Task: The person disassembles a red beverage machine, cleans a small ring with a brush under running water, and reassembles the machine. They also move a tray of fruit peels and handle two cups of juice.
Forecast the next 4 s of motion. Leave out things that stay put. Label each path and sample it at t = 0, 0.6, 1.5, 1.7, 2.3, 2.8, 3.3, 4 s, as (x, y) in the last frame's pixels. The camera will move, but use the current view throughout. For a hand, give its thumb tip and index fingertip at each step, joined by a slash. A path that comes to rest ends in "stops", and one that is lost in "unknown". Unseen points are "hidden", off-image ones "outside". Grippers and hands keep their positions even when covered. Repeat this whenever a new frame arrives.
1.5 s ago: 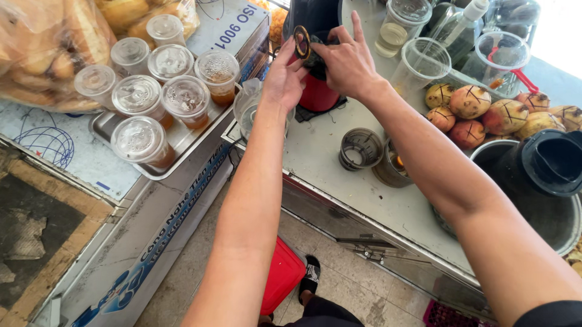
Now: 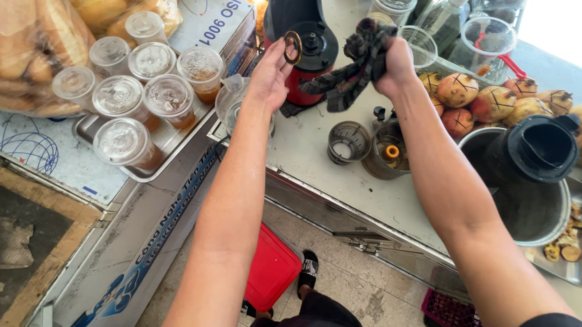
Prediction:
small dark metal ring: (292, 47) (303, 98) (449, 216) (520, 288) (568, 287) outside stops
dark patterned cloth: (358, 62) (371, 65) (370, 94) stops
left hand: (282, 35)/(289, 30) (290, 95)/(296, 93) (441, 205)/(445, 203) (517, 273)/(517, 274) (578, 272)/(563, 274) outside outside outside
right hand: (377, 38)/(364, 34) (391, 49)/(379, 41) (535, 198)/(523, 175) outside outside outside outside outside

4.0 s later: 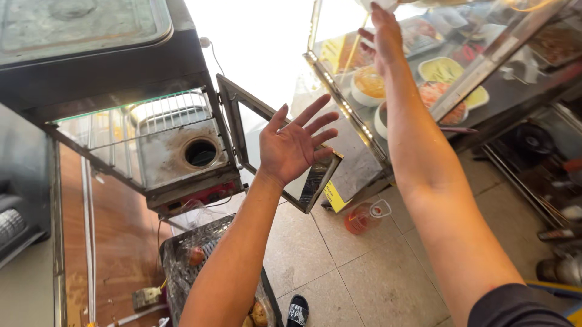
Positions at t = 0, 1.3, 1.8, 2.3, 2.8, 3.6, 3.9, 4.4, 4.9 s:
white paper tissue: (377, 4) outside outside outside outside outside outside outside outside
left hand: (283, 106)/(327, 97) outside outside outside outside outside outside outside outside
right hand: (375, 13)/(371, 2) outside outside outside outside outside outside outside outside

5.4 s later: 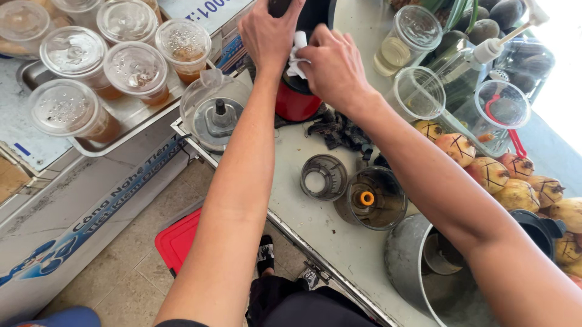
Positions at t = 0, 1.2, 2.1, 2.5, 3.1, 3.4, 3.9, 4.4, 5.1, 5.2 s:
white paper tissue: (297, 56) (325, 68) (311, 43) (313, 47) (317, 38) (321, 54) (342, 46) (332, 53) stops
red and black juicer base: (300, 73) (307, 64) stops
left hand: outside/(282, 6) outside outside outside outside outside/(282, 0) outside outside stops
right hand: (299, 63)/(296, 56) (335, 67)/(334, 60) (322, 52)/(306, 48) (327, 49)/(313, 44) (325, 46)/(323, 35) (332, 62)/(329, 59) (354, 45)/(345, 47) (338, 50)/(336, 52) (339, 56)/(336, 57) (341, 55)/(340, 55)

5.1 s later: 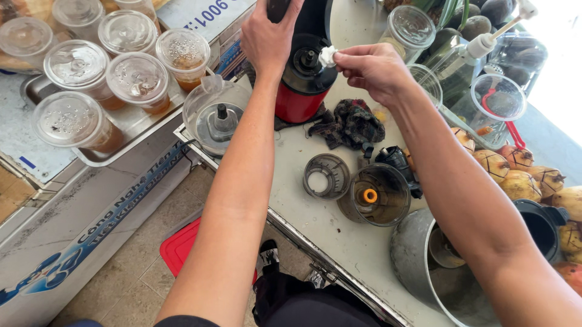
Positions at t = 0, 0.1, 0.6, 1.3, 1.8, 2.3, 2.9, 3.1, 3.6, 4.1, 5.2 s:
white paper tissue: (327, 56) (328, 54) (315, 59) (321, 61) (351, 60) (333, 62) (329, 53) (340, 55) (325, 74) (320, 87) (324, 79)
red and black juicer base: (305, 66) (304, 65) (304, 67) (310, 64) (321, 50) stops
left hand: (301, 1)/(277, 2) outside/(277, 2) (301, 0)/(276, 3) outside/(286, 1) (314, 71)/(322, 71) (326, 79)/(326, 68) (281, 68)/(283, 64) (318, 77)/(305, 64) (322, 65)/(311, 60) (300, 63)/(294, 56) (311, 79)/(320, 82)
right hand: (336, 57)/(333, 58) (338, 56)/(337, 56) (323, 56)/(322, 59) (332, 63)/(324, 61) (365, 66)/(355, 60) (345, 73)/(344, 63) (368, 55)/(364, 46) (369, 55)/(363, 52) (336, 81)/(340, 56) (335, 86)/(334, 78) (349, 71)/(339, 64)

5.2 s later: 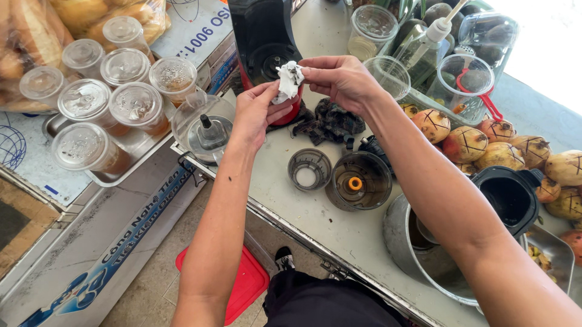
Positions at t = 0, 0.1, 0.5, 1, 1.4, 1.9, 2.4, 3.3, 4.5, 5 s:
white paper tissue: (288, 80) (288, 83) (287, 86) (285, 81) (295, 47) (291, 64) (292, 62) (278, 53) (275, 70) (275, 68)
red and black juicer base: (266, 56) (266, 56) (266, 56) (266, 56) (266, 56) (261, 64) (256, 65) (251, 67) (255, 61) (251, 59)
left hand: (277, 82)/(287, 83) (280, 82)/(289, 83) (279, 80)/(288, 88) (284, 89)/(284, 81) (272, 62)/(266, 48) (299, 93)/(248, 47) (298, 93)/(248, 53) stops
right hand: (306, 69)/(299, 65) (302, 73)/(301, 68) (297, 99)/(296, 98) (292, 85)/(287, 73) (300, 51)/(297, 39) (298, 65)/(295, 60) (291, 69)/(301, 64) (279, 58)/(280, 49) (281, 70)/(279, 65) (281, 67)/(282, 65)

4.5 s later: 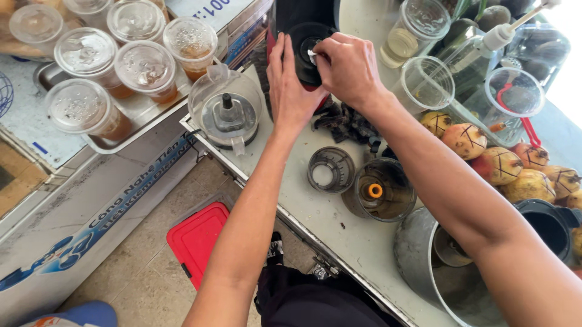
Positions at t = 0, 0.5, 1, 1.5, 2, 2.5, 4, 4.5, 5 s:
white paper tissue: (312, 55) (313, 53) (313, 25) (304, 15) (316, 34) (316, 23) (316, 30) (261, 126) outside
red and black juicer base: (306, 45) (303, 43) (299, 45) (297, 43) (298, 32) (299, 35) (305, 36) (311, 71) hidden
left hand: (329, 82)/(283, 34) (330, 81)/(282, 34) (330, 80)/(282, 38) (330, 82)/(282, 37) (336, 70)/(261, 30) (332, 72)/(264, 35) (337, 75)/(263, 36) (249, 169)/(250, 156) outside
right hand: (318, 56)/(318, 51) (319, 53)/(321, 51) (319, 21)/(319, 21) (309, 13)/(311, 13) (325, 32)/(321, 22) (326, 23)/(321, 14) (324, 30)/(319, 25) (272, 123)/(266, 121) outside

